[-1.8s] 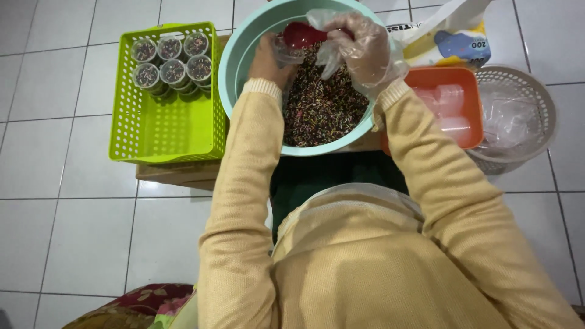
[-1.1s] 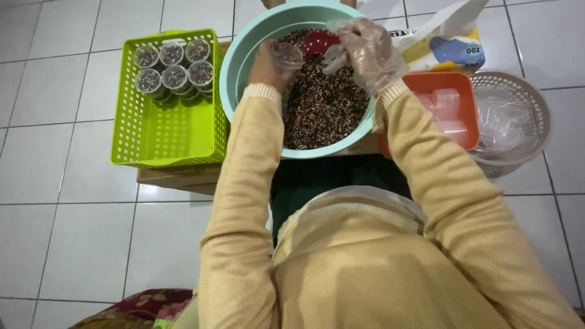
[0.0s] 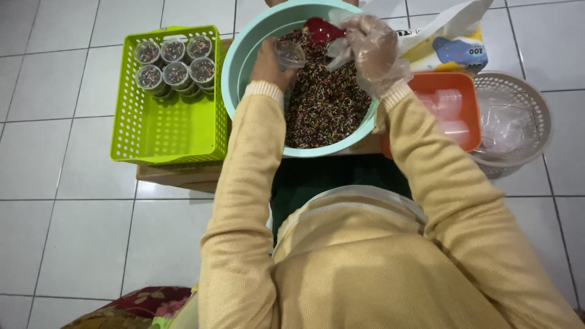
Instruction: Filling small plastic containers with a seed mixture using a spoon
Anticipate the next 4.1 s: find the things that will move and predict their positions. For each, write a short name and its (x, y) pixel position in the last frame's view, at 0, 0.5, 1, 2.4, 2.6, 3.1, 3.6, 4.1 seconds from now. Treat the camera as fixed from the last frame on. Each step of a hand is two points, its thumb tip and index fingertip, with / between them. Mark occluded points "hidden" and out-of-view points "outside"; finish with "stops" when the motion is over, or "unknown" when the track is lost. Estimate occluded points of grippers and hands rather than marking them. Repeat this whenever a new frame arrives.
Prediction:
red plastic spoon: (324, 31) (327, 49) (322, 30) (329, 45) (325, 50) (308, 29) (326, 49) (308, 26)
right hand: (347, 30)/(338, 26) (343, 33)/(335, 35) (347, 27)/(336, 26) (380, 52)/(355, 35) (360, 71)/(344, 32) (345, 30)/(333, 22) (346, 43)/(333, 37) (340, 33)/(335, 24)

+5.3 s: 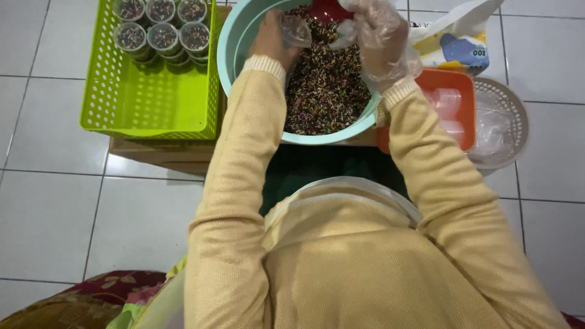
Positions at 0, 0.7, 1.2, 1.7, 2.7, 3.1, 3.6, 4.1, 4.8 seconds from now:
red plastic spoon: (330, 10) (335, 12) (335, 30) (331, 20) (331, 26) (319, 5) (327, 35) (317, 7) (329, 20)
right hand: (354, 13)/(344, 5) (359, 12)/(351, 5) (355, 12)/(348, 17) (358, 14)/(352, 7) (386, 51)/(369, 16) (355, 15)/(347, 6) (346, 17)/(340, 17) (349, 12)/(339, 8) (360, 18)/(351, 13)

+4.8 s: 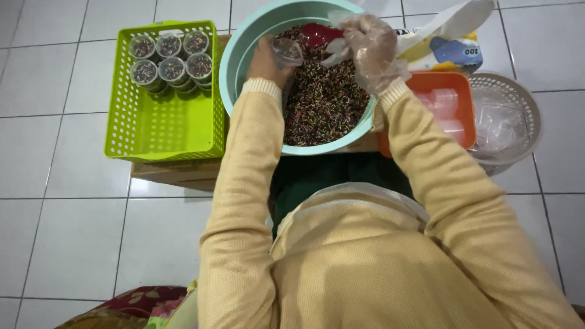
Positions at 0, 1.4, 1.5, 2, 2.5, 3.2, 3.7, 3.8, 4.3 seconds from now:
red plastic spoon: (320, 35) (323, 31) (324, 38) (320, 29) (321, 49) (315, 26) (320, 46) (321, 35) (325, 41)
right hand: (349, 30)/(340, 27) (350, 36)/(350, 38) (358, 42)/(337, 30) (346, 26)/(338, 25) (356, 57)/(346, 35) (366, 29)/(345, 33) (375, 55)/(344, 29) (387, 56)/(351, 20) (357, 32)/(340, 30)

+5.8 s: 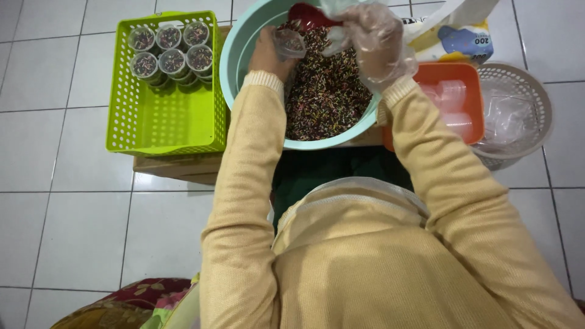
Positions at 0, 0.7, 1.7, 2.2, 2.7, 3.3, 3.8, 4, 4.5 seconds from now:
red plastic spoon: (310, 17) (322, 25) (322, 27) (324, 26) (320, 10) (321, 38) (305, 16) (326, 19) (324, 23)
right hand: (356, 23)/(356, 25) (392, 48)/(359, 9) (346, 18)/(338, 15) (362, 34)/(347, 16) (352, 16)/(344, 14) (360, 36)/(348, 21) (343, 17)/(333, 8) (363, 29)/(342, 13) (363, 6)/(344, 16)

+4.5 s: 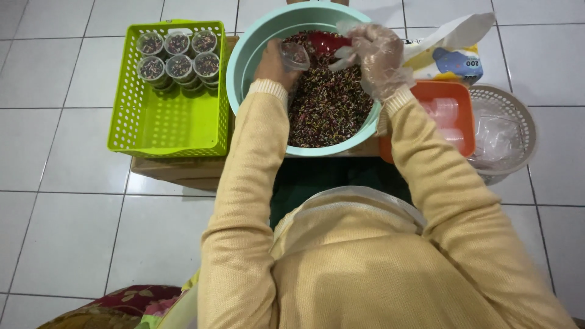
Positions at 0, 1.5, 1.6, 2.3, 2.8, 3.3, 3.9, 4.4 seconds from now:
red plastic spoon: (327, 42) (326, 52) (324, 55) (327, 37) (328, 51) (337, 38) (341, 46) (340, 51)
right hand: (364, 28)/(347, 36) (392, 84)/(351, 41) (392, 82)/(352, 41) (348, 39)/(344, 31) (362, 37)/(348, 35) (367, 29)/(353, 30) (400, 56)/(376, 37) (362, 40)/(349, 39)

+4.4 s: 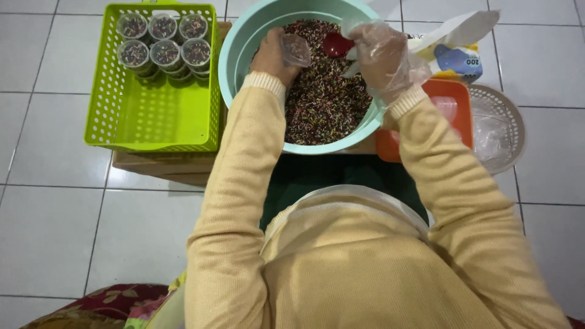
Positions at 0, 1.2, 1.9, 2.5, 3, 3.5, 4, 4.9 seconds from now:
red plastic spoon: (338, 45) (332, 45) (327, 46) (318, 24) (329, 46) (320, 24) (327, 40) (327, 41)
right hand: (361, 34)/(349, 33) (406, 61)/(379, 33) (364, 41)/(345, 36) (356, 28)/(345, 26) (388, 62)/(357, 33) (354, 29)/(346, 29) (376, 33)/(357, 30) (393, 56)/(364, 31)

